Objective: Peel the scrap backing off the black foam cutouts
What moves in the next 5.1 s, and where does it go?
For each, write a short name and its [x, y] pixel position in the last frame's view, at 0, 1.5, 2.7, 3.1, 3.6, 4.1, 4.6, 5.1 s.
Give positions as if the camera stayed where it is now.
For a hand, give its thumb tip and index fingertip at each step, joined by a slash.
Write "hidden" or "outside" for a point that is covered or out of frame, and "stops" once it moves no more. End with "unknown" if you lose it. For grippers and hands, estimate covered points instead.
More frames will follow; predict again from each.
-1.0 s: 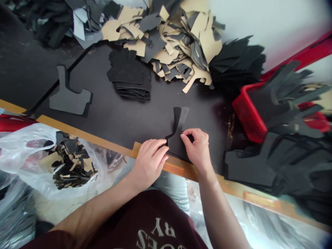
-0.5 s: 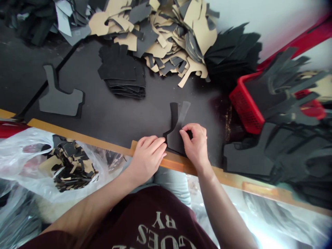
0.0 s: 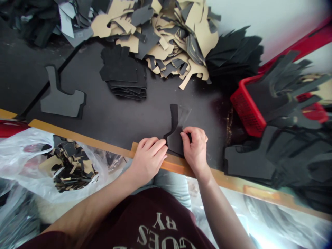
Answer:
grey foam cutout on black fabric: [176, 138] [176, 135] [183, 140] [184, 139] [183, 140] [184, 140] [185, 128] [190, 126]
left hand: [165, 153]/[166, 150] [172, 154]/[172, 149] [174, 155]/[171, 151] [174, 156]/[171, 151] [173, 156]/[174, 147] [174, 140]/[173, 123] [188, 117]/[184, 111] [193, 121]/[187, 107]
right hand: [184, 133]/[183, 134] [181, 133]/[181, 131] [176, 106]/[176, 106] [176, 105]/[177, 106] [174, 107]/[175, 103] [175, 104]/[180, 100] [193, 127]/[203, 102] [198, 122]/[200, 111]

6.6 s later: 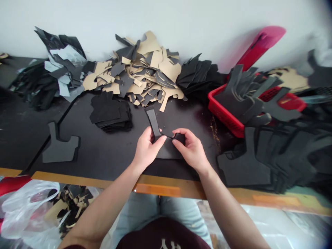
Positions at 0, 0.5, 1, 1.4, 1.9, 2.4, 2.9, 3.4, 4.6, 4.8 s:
grey foam cutout on black fabric: [166, 147] [173, 140] [173, 140] [169, 146] [170, 147] [168, 147] [162, 152] [167, 137] [168, 139] [174, 139]
left hand: [165, 137]/[161, 132] [168, 141]/[166, 132] [164, 136]/[164, 133] [170, 142]/[167, 134] [170, 141]/[170, 134] [165, 137]/[167, 139] [143, 121]/[148, 123] [167, 140]/[166, 130] [160, 145]/[161, 130] [161, 146]/[163, 133]
right hand: [174, 141]/[174, 133] [182, 133]/[182, 127] [180, 135]/[184, 125] [176, 139]/[178, 133] [180, 134]/[178, 132] [173, 142]/[175, 132] [173, 146]/[168, 137] [187, 133]/[180, 126] [180, 137]/[181, 130] [175, 139]/[181, 130]

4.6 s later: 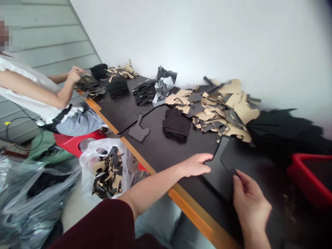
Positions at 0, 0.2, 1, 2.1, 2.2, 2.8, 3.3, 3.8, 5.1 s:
grey foam cutout on black fabric: [220, 173] [228, 176] [142, 131] stops
black fabric piece: hidden hidden [176, 121] [215, 183] [209, 173] stops
grey foam cutout: hidden hidden hidden hidden hidden outside outside outside [221, 169]
left hand: [213, 172]/[218, 159] [215, 173]/[221, 164] [138, 129]/[136, 123] [190, 164]/[191, 160] [191, 172]/[193, 169] [192, 186]/[195, 182] [193, 187]/[197, 181] [195, 186]/[198, 180] [213, 178]/[207, 179]
right hand: [239, 180]/[241, 174] [232, 178]/[242, 173] [186, 187]/[182, 180] [238, 195]/[234, 189] [245, 185]/[243, 179] [247, 118]/[249, 112] [264, 119]/[263, 115] outside [215, 189]/[217, 184]

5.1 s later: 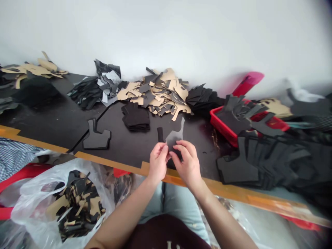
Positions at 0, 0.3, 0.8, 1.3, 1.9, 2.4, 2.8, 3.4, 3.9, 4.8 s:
grey foam cutout: [175, 138] [176, 140] [178, 141] [180, 142] [182, 144] [178, 146] [180, 150] [182, 149] [183, 154] [185, 151]
tan backing paper: hidden hidden hidden hidden hidden [177, 141] [176, 145] [178, 141] [181, 144] [171, 145]
left hand: [169, 145]/[168, 148] [171, 148]/[171, 150] [175, 151]/[175, 152] [177, 152]/[176, 154] [180, 154]/[179, 157] [180, 152]/[177, 152] [180, 153]/[177, 155] [181, 155]/[179, 157] [175, 149]/[175, 153] [166, 141]/[165, 145]
right hand: [174, 152]/[174, 148] [176, 154]/[176, 150] [181, 156]/[178, 153] [183, 156]/[179, 153] [185, 157]/[182, 155] [185, 155]/[182, 156] [183, 154]/[184, 153] [185, 149]/[186, 150] [189, 150]/[191, 151] [196, 150]/[196, 151]

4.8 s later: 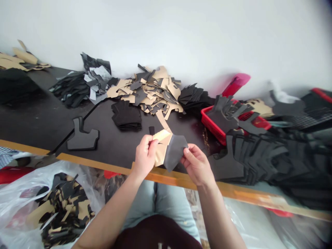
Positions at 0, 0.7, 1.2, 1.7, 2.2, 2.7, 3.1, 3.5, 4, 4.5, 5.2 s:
grey foam cutout: [175, 150] [198, 156] outside outside [238, 221] [163, 163] [159, 148] stops
tan backing paper: [161, 145] [131, 140] [226, 217] outside hidden hidden hidden hidden hidden hidden hidden
left hand: [156, 141]/[156, 145] [127, 129]/[123, 130] [227, 212]/[225, 211] outside [230, 231]/[219, 218] [151, 165]/[149, 162] [149, 150]/[147, 149] [150, 149]/[151, 145] stops
right hand: [186, 149]/[186, 150] [213, 155]/[214, 153] outside unknown

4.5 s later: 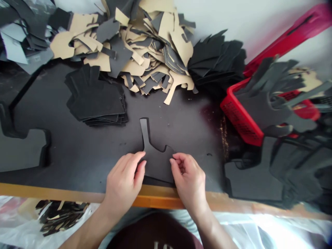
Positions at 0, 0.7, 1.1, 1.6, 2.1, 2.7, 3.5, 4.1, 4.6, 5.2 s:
grey foam cutout: [157, 160] [157, 161] [157, 161] [157, 160] [158, 160] [157, 162] [151, 157] [152, 149] [146, 160] [149, 163]
left hand: [141, 163]/[145, 155] [142, 163]/[145, 155] [142, 163]/[145, 155] [142, 163]/[145, 155] [142, 162]/[145, 155] [142, 163]/[145, 155] [142, 165]/[135, 149] [136, 166]/[140, 159] [126, 165]/[114, 148] [134, 168]/[126, 157]
right hand: [176, 160]/[174, 159] [176, 160]/[173, 158] [177, 162]/[174, 160] [176, 161]/[173, 159] [174, 159]/[173, 158] [174, 163]/[174, 155] [155, 152]/[154, 141] [155, 151]/[154, 149] [153, 148]/[153, 145] [153, 146]/[157, 137]

